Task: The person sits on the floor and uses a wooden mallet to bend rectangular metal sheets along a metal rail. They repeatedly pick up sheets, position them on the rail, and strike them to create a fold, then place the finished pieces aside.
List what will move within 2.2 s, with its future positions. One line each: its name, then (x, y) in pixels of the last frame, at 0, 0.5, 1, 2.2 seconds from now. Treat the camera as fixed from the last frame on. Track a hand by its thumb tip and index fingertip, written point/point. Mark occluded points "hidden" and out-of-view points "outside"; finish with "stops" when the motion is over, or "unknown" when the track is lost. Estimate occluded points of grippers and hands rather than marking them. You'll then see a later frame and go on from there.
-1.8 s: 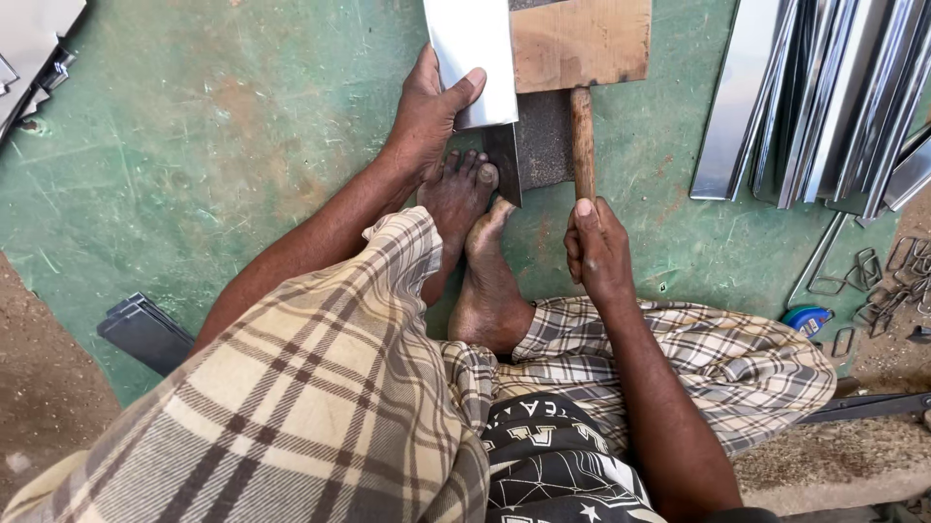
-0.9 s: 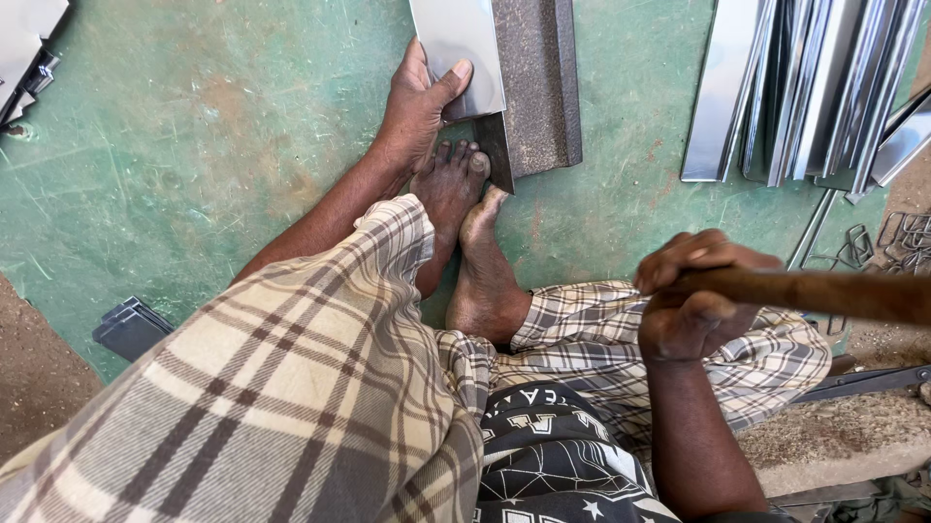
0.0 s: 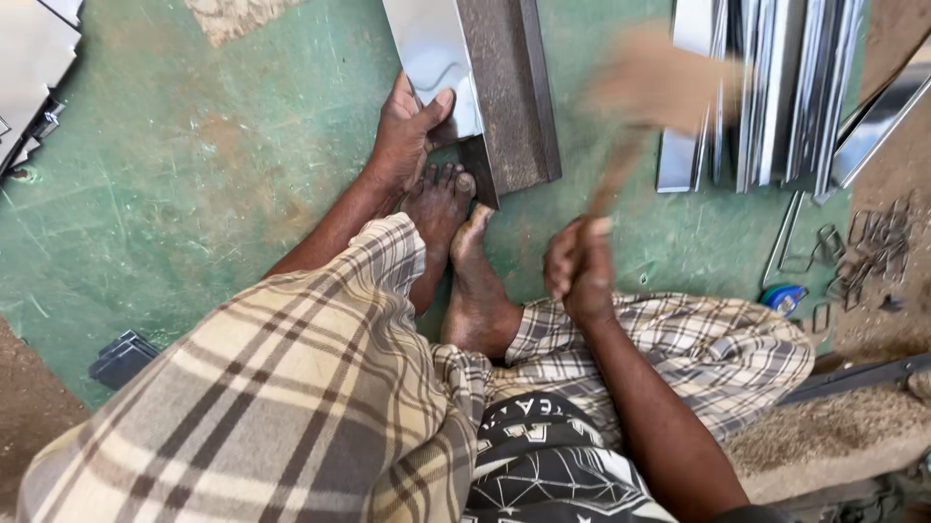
wooden mallet: (650, 113) (604, 142) (580, 70) (526, 12)
shiny rectangular metal strip: (433, 58) (436, 57) (438, 53) (447, 88)
left hand: (448, 94)/(438, 60) (451, 86)/(444, 54) (456, 87)/(449, 52) outside
right hand: (610, 221)/(575, 246) (584, 237)/(567, 248) (590, 177)/(599, 201) (556, 110)/(536, 156)

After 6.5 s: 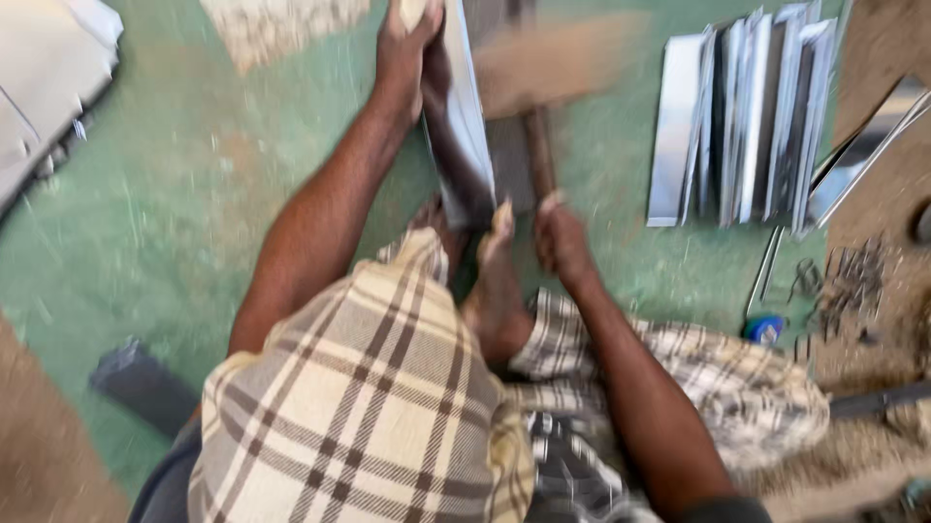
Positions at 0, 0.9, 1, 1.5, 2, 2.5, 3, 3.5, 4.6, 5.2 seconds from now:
wooden mallet: (541, 90) (572, 135) (581, 131) (875, 238) (568, 150) (719, 132) (600, 64) (526, 34) (581, 157) (846, 380)
shiny rectangular metal strip: (457, 109) (454, 92) (457, 87) (453, 69) (454, 77) (454, 94) (451, 94) (450, 84) (450, 97) (455, 85)
left hand: outside (486, 194)/(449, 100) (488, 199)/(451, 101) (479, 155)/(438, 52) (476, 159)/(435, 61) (480, 173)/(437, 57) (480, 179)/(438, 77) (477, 176)/(436, 74) (457, 142)/(455, 119) (462, 140)/(463, 122)
right hand: (596, 191)/(567, 227) (583, 212)/(560, 249) (586, 216)/(562, 249) (687, 281)/(645, 250) (605, 242)/(572, 274) (625, 230)/(584, 245) (590, 161)/(561, 194) (588, 96)/(556, 138) (585, 252)/(561, 281) (762, 367)/(731, 306)

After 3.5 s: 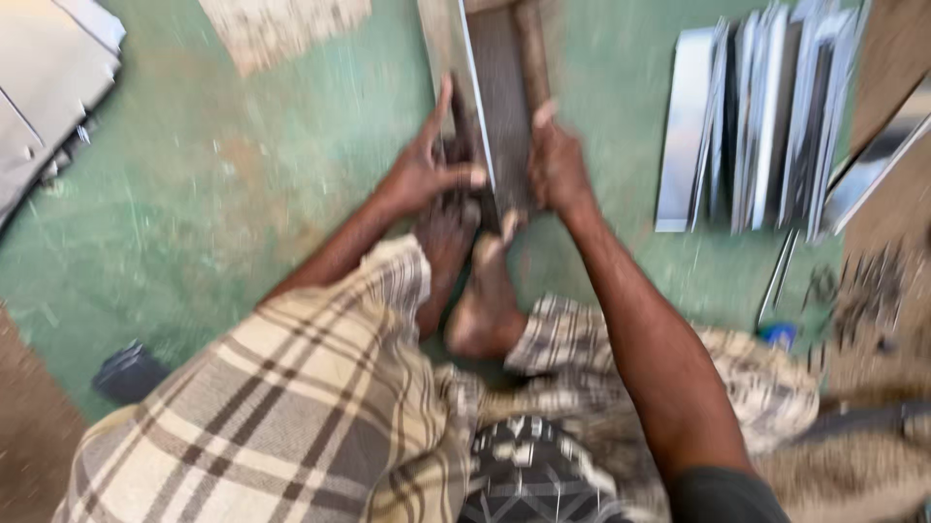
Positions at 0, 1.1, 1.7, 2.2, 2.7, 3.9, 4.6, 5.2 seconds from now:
wooden mallet: (531, 36) (588, 161) (862, 399) (675, 161) (566, 85) (792, 65) (654, 19) (671, 127)
shiny rectangular metal strip: (454, 87) (454, 100) (459, 88) (459, 84) (453, 72) (462, 106) stops
left hand: (481, 180)/(440, 77) (461, 146)/(460, 123) (466, 144)/(467, 125) (467, 136)/(467, 118) (473, 124)/(474, 106) outside outside outside
right hand: (594, 99)/(561, 142) (591, 258)/(567, 287) (772, 383)/(740, 319) (598, 278)/(586, 281) (582, 188)/(588, 217) (670, 164)/(633, 160) (603, 175)/(581, 196) (611, 257)/(583, 273)

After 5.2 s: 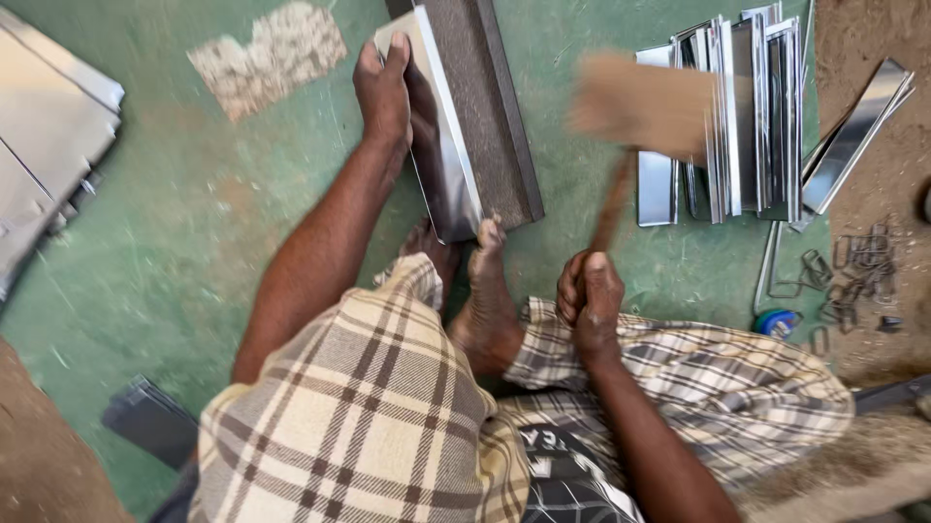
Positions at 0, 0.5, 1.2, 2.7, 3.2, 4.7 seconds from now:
wooden mallet: (640, 128) (530, 82) (725, 10) (582, 179) (757, 151) (576, 69)
shiny rectangular metal strip: (435, 125) (434, 125) (435, 126) (427, 100) (434, 109) (432, 107)
left hand: (396, 14)/(404, 18) (401, 5)/(408, 1) (400, 6)/(414, 13) (451, 182)/(414, 90) (455, 182)/(415, 86) (454, 193)/(410, 102)
right hand: (597, 257)/(572, 276) (545, 204)/(538, 236) (615, 136)/(574, 151) (573, 265)/(554, 291) (614, 253)/(579, 264) (563, 130)/(545, 167)

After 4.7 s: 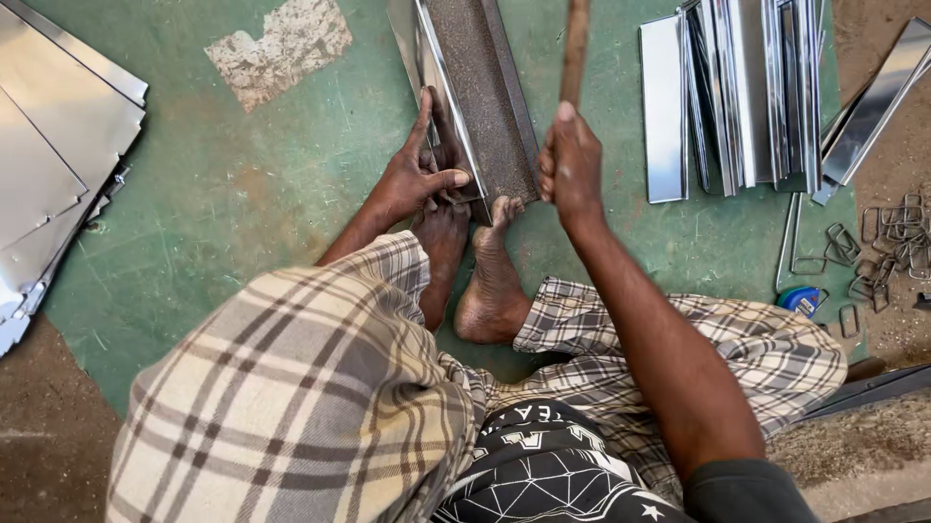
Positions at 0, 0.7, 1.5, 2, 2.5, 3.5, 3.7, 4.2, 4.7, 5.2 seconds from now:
wooden mallet: (576, 44) (599, 156) (587, 139) (595, 140) stops
shiny rectangular metal strip: (439, 96) (429, 90) (430, 69) (419, 7) (517, 14) (562, 141) (591, 97) (618, 74) (597, 71) (626, 61)
left hand: (464, 180)/(418, 93) (453, 164)/(405, 78) (464, 98)/(434, 84) outside outside (527, 51)/(673, 42) (542, 72)/outside (628, 178)/(642, 0) (579, 148)/(587, 4) (582, 128)/(589, 19)
right hand: (566, 108)/(551, 147) (580, 267)/(562, 289) (563, 202)/(582, 207) (490, 247)/(503, 240) (473, 261)/(498, 244) (609, 213)/(547, 161) (613, 192)/(575, 144) (612, 190)/(598, 138) (586, 187)/(589, 146) (576, 177)/(591, 144)

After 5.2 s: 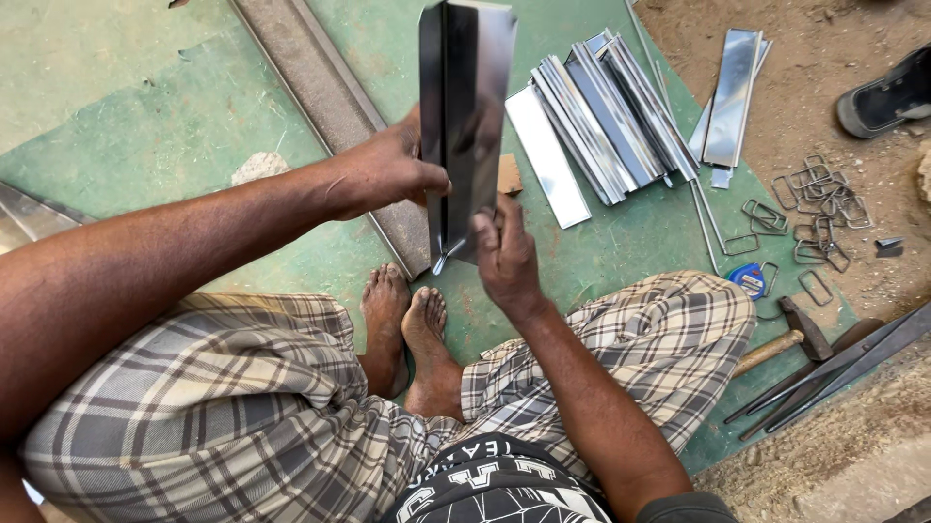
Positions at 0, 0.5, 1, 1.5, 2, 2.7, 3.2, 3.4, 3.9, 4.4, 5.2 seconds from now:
shiny rectangular metal strip: (474, 128) (506, 151) (459, 191) (401, 190) (362, 186) (362, 185) (360, 187) (358, 183) (358, 172) (358, 178) (371, 188)
shiny rectangular metal strip: (432, 123) (389, 100) (392, 185) (378, 192) hidden hidden hidden hidden hidden hidden hidden
left hand: (447, 181)/(439, 109) (418, 96)/(396, 102) (372, 152)/(385, 176) (406, 199)/(364, 172) (352, 173)/(332, 167) (350, 173)/(330, 169) (361, 175)/(326, 167) (357, 172)/(321, 165) (362, 166)/(325, 153) (348, 173)/(327, 162) (382, 190)/(349, 183)
right hand: (477, 222)/(483, 194) (484, 226)/(478, 207) (469, 243)/(467, 215) (418, 241)/(428, 209) (423, 251)/(425, 224) (422, 252)/(424, 232) (417, 255)/(423, 233) (417, 254)/(423, 228) (419, 245)/(425, 224) (410, 238)/(414, 218) (421, 242)/(421, 217)

